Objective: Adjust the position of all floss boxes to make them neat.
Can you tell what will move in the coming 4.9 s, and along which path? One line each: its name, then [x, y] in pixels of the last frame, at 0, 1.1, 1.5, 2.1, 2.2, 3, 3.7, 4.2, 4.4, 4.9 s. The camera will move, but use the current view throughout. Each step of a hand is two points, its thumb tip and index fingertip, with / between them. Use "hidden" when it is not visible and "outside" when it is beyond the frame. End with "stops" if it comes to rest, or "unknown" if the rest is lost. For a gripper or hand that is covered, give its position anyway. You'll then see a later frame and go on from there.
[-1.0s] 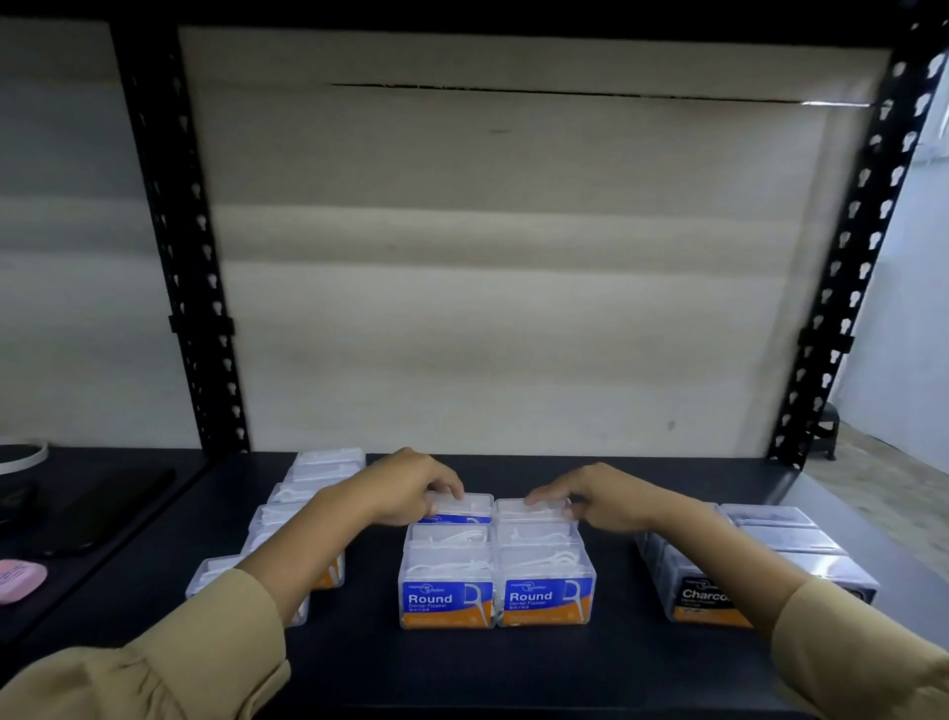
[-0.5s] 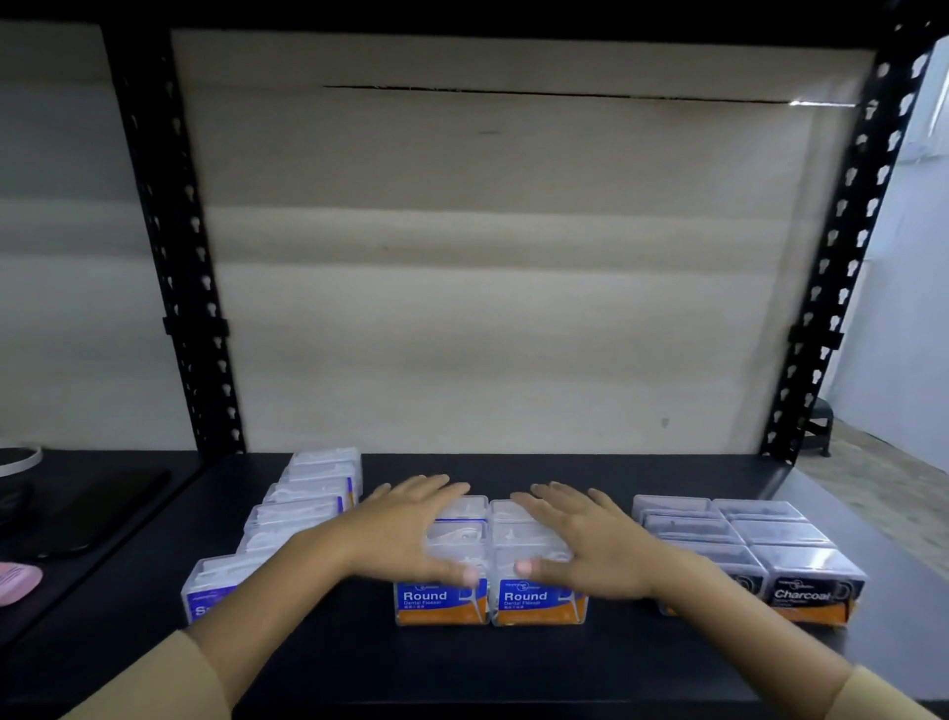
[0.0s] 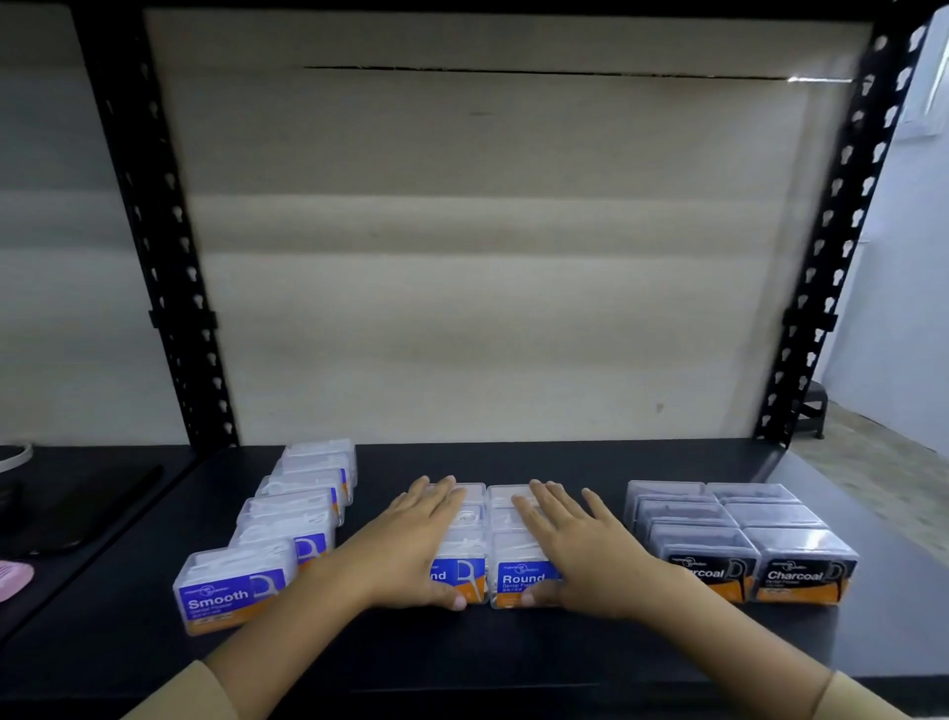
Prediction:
blue Round floss box: [445, 574] [477, 566] stops
blue Round floss box: [534, 574] [565, 564] stops
blue Round floss box: [449, 534] [478, 529] [470, 524] stops
blue Round floss box: [528, 534] [559, 528] [563, 519] stops
blue Round floss box: [452, 500] [479, 496] [466, 496] stops
blue Round floss box: [522, 500] [552, 494] stops
blue Smooth floss box: [236, 589] [236, 589] [236, 589] [239, 594] [245, 589] [222, 593] [149, 584] [193, 568] [203, 573] [213, 573]
blue Smooth floss box: [285, 542] [285, 542] [285, 542] [285, 542] [285, 542] [260, 559] [186, 543] [223, 526] [222, 533] [235, 531]
blue Smooth floss box: [288, 512] [288, 512] [288, 512] [288, 512] [288, 512] [281, 518] [298, 536] [293, 571] [303, 578] [311, 570]
blue Smooth floss box: [302, 490] [302, 490] [302, 490] [302, 490] [302, 490] [294, 491] [305, 503] [303, 526] [312, 531] [318, 528]
left hand: [471, 595]/[466, 473] [500, 586]/[489, 467] [335, 572]/[338, 503] [249, 605]/[233, 513] [257, 597]/[240, 508] [245, 636]/[269, 532] [180, 588]/[192, 501] [223, 580]/[241, 498] [232, 582]/[257, 495] [233, 572]/[255, 488]
right hand: [516, 589]/[511, 487] [542, 577]/[541, 479] [500, 623]/[479, 528] [320, 554]/[325, 492] [312, 525]/[319, 479] [272, 506]/[272, 480] [303, 537]/[298, 480] [289, 576]/[291, 504] [286, 589]/[296, 506] [285, 588]/[298, 500]

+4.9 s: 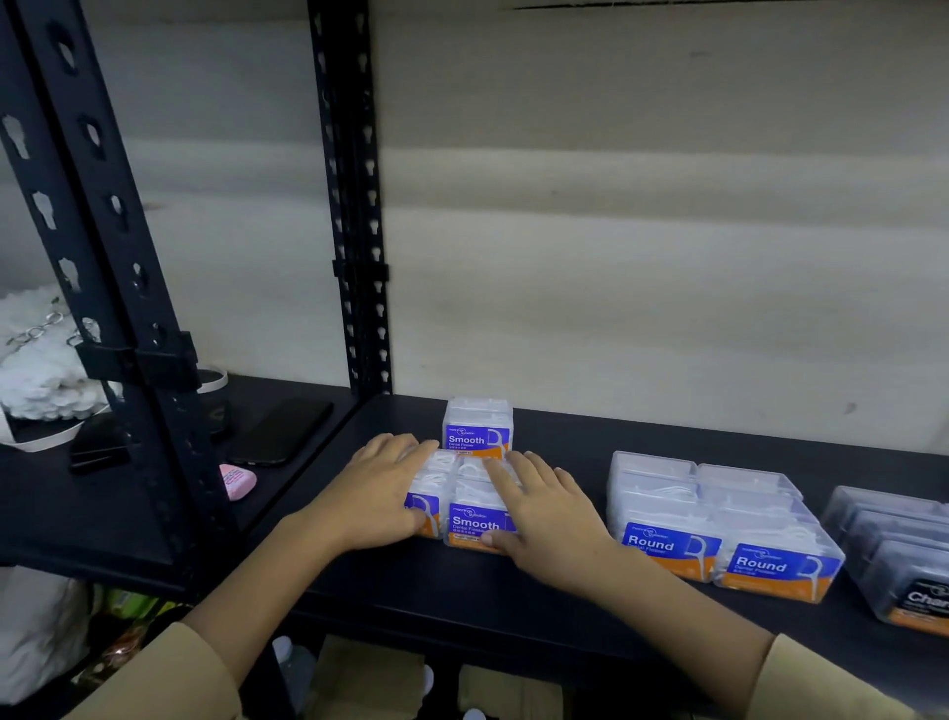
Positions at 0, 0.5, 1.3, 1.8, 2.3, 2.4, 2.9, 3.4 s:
blue Smooth floss box: [477, 434] [477, 434] [479, 437] [443, 439] [429, 442] stops
blue Smooth floss box: [479, 408] [479, 408] [488, 411] [513, 426] [504, 448] [502, 450] stops
left hand: [429, 509]/[441, 435] [434, 478]/[444, 412] [472, 425]/[479, 397] [434, 430]/[443, 416] [411, 435]/[429, 428] [410, 436]/[429, 433] [436, 491]/[435, 405] [417, 534]/[429, 417]
right hand: [478, 533]/[484, 452] [472, 483]/[482, 437] [489, 402]/[474, 391] [525, 406]/[508, 394] [513, 440]/[493, 430] [510, 444]/[489, 433] [465, 498]/[474, 424] [479, 542]/[484, 436]

